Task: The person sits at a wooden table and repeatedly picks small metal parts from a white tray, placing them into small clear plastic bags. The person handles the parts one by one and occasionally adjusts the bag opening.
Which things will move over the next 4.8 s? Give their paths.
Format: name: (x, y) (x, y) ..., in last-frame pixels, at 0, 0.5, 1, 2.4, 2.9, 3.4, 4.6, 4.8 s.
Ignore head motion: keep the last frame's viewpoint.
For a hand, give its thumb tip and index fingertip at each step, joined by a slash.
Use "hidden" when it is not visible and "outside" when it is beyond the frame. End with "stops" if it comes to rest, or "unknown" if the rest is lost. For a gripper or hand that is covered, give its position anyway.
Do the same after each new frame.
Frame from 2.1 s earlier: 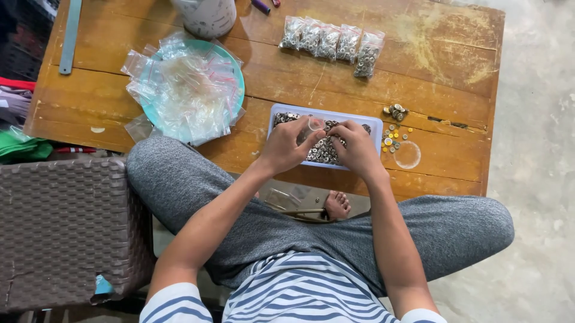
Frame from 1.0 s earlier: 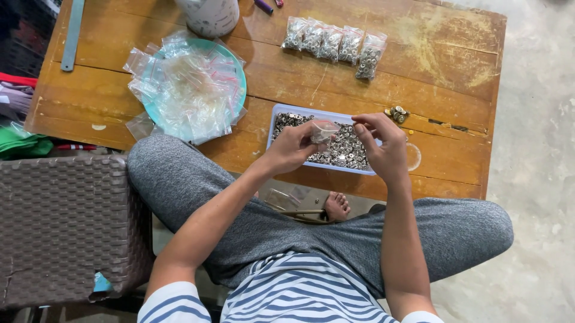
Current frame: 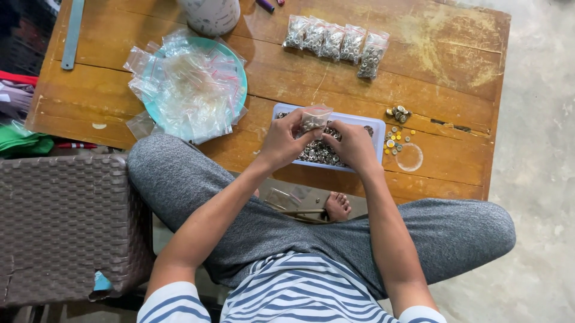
small clear zip bag of metal parts: (314, 119) (314, 120) (310, 125) (315, 134) (311, 130) (317, 139) (314, 131) (313, 131)
left hand: (326, 133)/(319, 117) (325, 132)/(319, 117) (331, 135)/(323, 119) (330, 137)/(330, 135) (327, 134)/(324, 132) (328, 148)/(322, 136) (333, 143)/(325, 125) (333, 143)/(325, 126)
right hand: (324, 137)/(328, 128) (342, 135)/(337, 124) (346, 126)/(347, 126) (324, 155)/(326, 144) (339, 137)/(336, 130) (340, 133)/(337, 128) (343, 139)/(345, 133) (343, 140)/(346, 134)

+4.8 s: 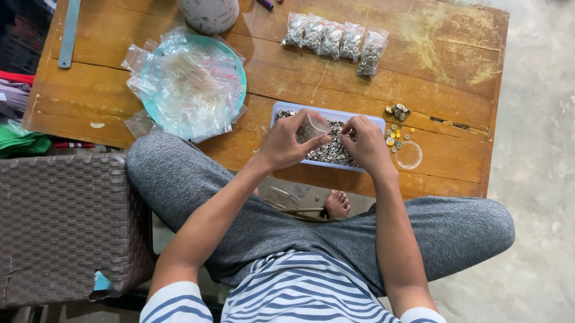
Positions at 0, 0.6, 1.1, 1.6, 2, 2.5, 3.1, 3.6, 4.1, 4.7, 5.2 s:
small clear zip bag of metal parts: (312, 128) (318, 137) (320, 143) (324, 139) (325, 134) (326, 138) (318, 125) (310, 122) (310, 126) (322, 138) (322, 132)
left hand: (332, 140)/(323, 123) (330, 150)/(326, 132) (332, 157)/(330, 134) (334, 155)/(333, 133) (332, 151)/(333, 127) (336, 154)/(332, 137) (331, 140)/(329, 124) (327, 131)/(321, 116) (330, 137)/(321, 121) (327, 150)/(325, 131) (334, 134)/(333, 134)
right hand: (342, 138)/(344, 132) (337, 140)/(344, 128) (332, 142)/(334, 132) (344, 134)/(345, 122) (357, 122)/(359, 114) (342, 132)/(347, 124) (352, 133)/(355, 123) (324, 145)/(318, 138) (339, 133)/(334, 123) (341, 135)/(325, 125) (333, 150)/(327, 138)

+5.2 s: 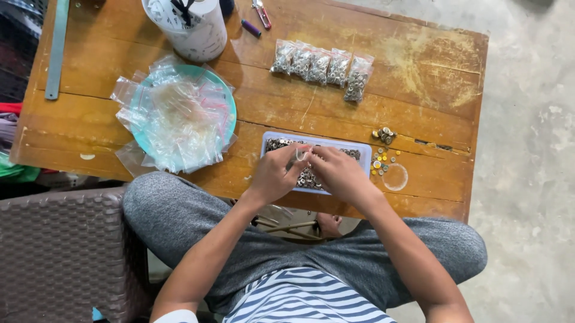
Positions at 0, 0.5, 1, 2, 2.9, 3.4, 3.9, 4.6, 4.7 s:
small clear zip bag of metal parts: (299, 157) (295, 160) (303, 161) (307, 154) (317, 152) (323, 156) (319, 156) (318, 148) (317, 146)
left hand: (310, 158)/(310, 157) (315, 160)/(310, 158) (319, 165)/(316, 165) (325, 158)/(322, 156) (333, 167)/(329, 142) (333, 171)/(329, 155) (335, 167)/(330, 150) (335, 156)/(328, 142) (334, 155)/(327, 141)
right hand: (314, 170)/(308, 158) (314, 181)/(314, 175) (307, 180)/(311, 180) (328, 160)/(329, 155) (337, 157)/(335, 148) (334, 161)/(336, 163) (341, 153)/(330, 143) (351, 144)/(345, 137) (351, 143)/(346, 137)

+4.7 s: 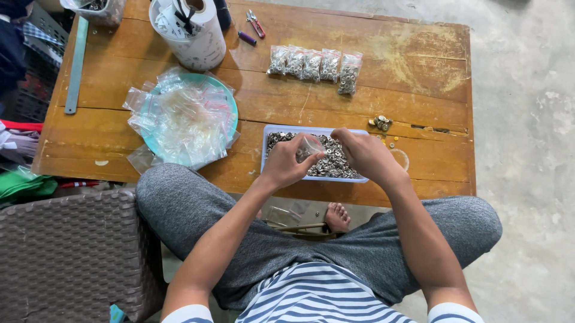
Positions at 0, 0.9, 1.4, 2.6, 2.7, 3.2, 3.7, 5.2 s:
small clear zip bag of metal parts: (309, 148) (315, 156) (325, 180) (310, 163) (309, 162) (308, 166) (308, 165) (310, 158)
left hand: (326, 155)/(318, 142) (325, 160)/(327, 157) (341, 183)/(342, 183) (321, 169)/(317, 158) (320, 168)/(316, 158) (320, 177)/(319, 156) (317, 176)/(321, 157) (318, 169)/(308, 165)
right hand: (342, 144)/(338, 139) (338, 164)/(334, 155) (327, 168)/(325, 160) (327, 156)/(324, 149) (327, 156)/(327, 149) (319, 159)/(317, 157) (322, 159)/(318, 156) (320, 168)/(323, 157)

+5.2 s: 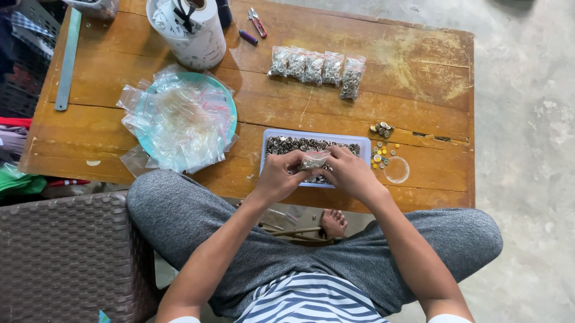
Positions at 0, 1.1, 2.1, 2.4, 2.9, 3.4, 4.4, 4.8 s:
small clear zip bag of metal parts: (314, 161) (313, 165) (313, 166) (308, 158) (303, 156) (307, 157) (311, 165) (310, 164)
left hand: (322, 172)/(311, 168) (324, 175)/(317, 160) (325, 177)/(318, 170) (319, 166)/(313, 164) (319, 160)/(309, 163) (318, 166)/(310, 163) (323, 173)/(307, 170) (326, 173)/(309, 169)
right hand: (322, 170)/(325, 159) (323, 157)/(324, 151) (322, 162)/(320, 158) (331, 150)/(329, 140) (319, 172)/(321, 166) (324, 162)/(326, 159) stops

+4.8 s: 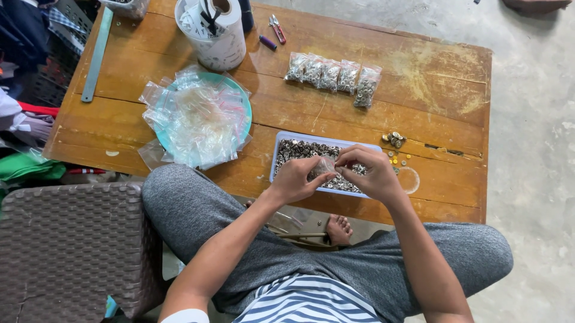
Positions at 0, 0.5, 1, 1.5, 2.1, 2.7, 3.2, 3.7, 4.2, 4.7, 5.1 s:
small clear zip bag of metal parts: (323, 168) (323, 169) (322, 164) (323, 164) (319, 161) (324, 170) (325, 168) (323, 160) (314, 158) stops
left hand: (338, 178)/(321, 173) (338, 179)/(324, 173) (332, 177)/(323, 170) (338, 175)/(331, 161) (334, 170)/(326, 157) (335, 180)/(331, 168) (335, 175)/(332, 166) (331, 173)/(326, 161) (329, 163)/(317, 162) (336, 165)/(320, 165) (335, 165)/(321, 164)
right hand: (338, 169)/(338, 166) (339, 165)/(335, 163) (335, 172)/(338, 169) (337, 170)/(337, 160) (340, 165)/(335, 157) (333, 163)/(334, 159) (337, 160)/(334, 157) (345, 153)/(346, 138) (321, 181)/(324, 171) (336, 174)/(339, 172) (338, 167)/(330, 160)

